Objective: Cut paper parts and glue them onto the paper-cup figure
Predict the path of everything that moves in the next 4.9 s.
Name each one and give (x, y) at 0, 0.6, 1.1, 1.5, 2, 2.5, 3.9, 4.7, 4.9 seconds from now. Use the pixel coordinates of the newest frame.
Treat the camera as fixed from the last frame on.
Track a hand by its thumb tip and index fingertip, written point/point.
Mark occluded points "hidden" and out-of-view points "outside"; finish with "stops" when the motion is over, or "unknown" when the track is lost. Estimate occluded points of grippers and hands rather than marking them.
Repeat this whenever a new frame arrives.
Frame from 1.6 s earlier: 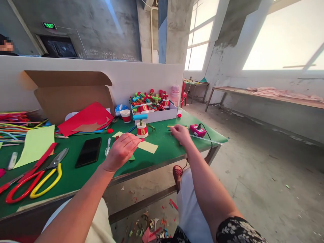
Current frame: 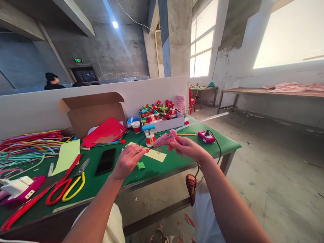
pink hot glue gun: (166, 139) (165, 139) (164, 140) (164, 141) (165, 140) (165, 140) hidden (185, 140) (185, 140)
small red paper circle: (147, 151) (148, 151) (148, 151) (148, 151) (148, 151) (148, 149) (131, 140) (151, 122) (148, 123)
left hand: (142, 153)/(148, 151) (143, 153)/(149, 151) (143, 154)/(150, 150) (144, 154)/(151, 149) (144, 154)/(150, 151) (144, 152)/(149, 150) (129, 142)/(130, 142) (151, 121)/(149, 123) (149, 124)/(146, 125)

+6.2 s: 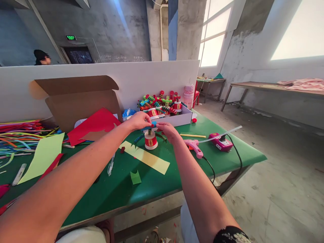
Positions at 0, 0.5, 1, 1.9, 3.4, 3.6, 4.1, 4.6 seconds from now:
left hand: (152, 125)/(150, 126) (151, 125)/(151, 125) (148, 119)/(147, 121) (119, 139)/(120, 140) (133, 157)/(134, 158) stops
right hand: (156, 125)/(153, 126) (154, 126)/(153, 127) (153, 125)/(152, 126) (166, 122)/(169, 127) (153, 159)/(152, 156) stops

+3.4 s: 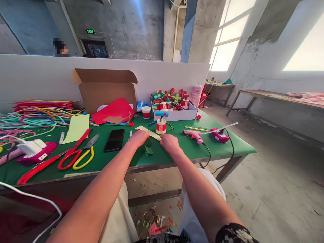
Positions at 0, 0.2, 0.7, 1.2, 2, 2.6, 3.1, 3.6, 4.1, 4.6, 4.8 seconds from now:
pink hot glue gun: (194, 135) (194, 135) (194, 135) (194, 135) (194, 135) (194, 135) (194, 135) (194, 135) (194, 135) (189, 124) (174, 123)
left hand: (146, 138)/(146, 140) (145, 138)/(146, 139) (145, 137)/(146, 139) (146, 138)/(147, 140) (155, 135)/(154, 134) (156, 135)/(155, 131) (156, 139)/(155, 139) (156, 138)/(153, 138) (157, 138)/(154, 138) (154, 132)/(151, 133) (153, 132)/(149, 133)
right hand: (163, 140)/(161, 139) (162, 139)/(161, 139) (162, 139)/(162, 139) (163, 139)/(162, 139) (154, 132)/(155, 135) (158, 135)/(159, 137) (154, 138)/(158, 139) (168, 129)/(169, 132) (195, 138)/(198, 142) (188, 119)/(184, 125) (174, 125)/(171, 130)

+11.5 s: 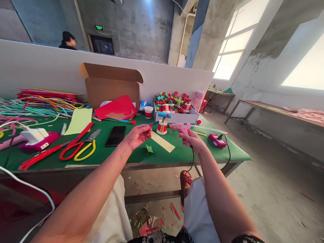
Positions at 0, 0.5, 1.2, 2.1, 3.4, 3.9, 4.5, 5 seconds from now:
pink hot glue gun: (182, 128) (189, 132) (197, 137) stops
small red paper circle: (151, 125) (151, 127) (157, 130) (160, 134) (154, 126) (159, 109) (161, 113) (161, 115)
left hand: (150, 127)/(150, 126) (151, 128)/(150, 127) (159, 130)/(155, 131) (156, 130)/(156, 130) (156, 127)/(152, 128) (160, 111)/(157, 110) (163, 113)/(160, 114) (164, 114)/(161, 116)

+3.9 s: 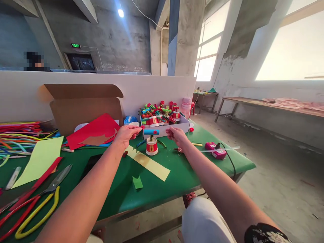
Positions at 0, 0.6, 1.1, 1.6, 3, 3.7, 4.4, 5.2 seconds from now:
small red paper circle: (143, 127) (146, 131) (147, 133) stops
left hand: (145, 129)/(141, 129) (149, 131)/(145, 132) (150, 132)/(147, 134) (150, 132)/(148, 134) (146, 133)/(144, 136) (135, 132)/(133, 131) (151, 149)/(149, 137) (150, 147)/(145, 138)
right hand: (168, 125)/(167, 128) (153, 127)/(153, 123) (154, 128)/(153, 121) (154, 129)/(151, 122) (155, 128)/(151, 124) (173, 139)/(173, 139) (170, 148)/(169, 147) (168, 147)/(167, 146)

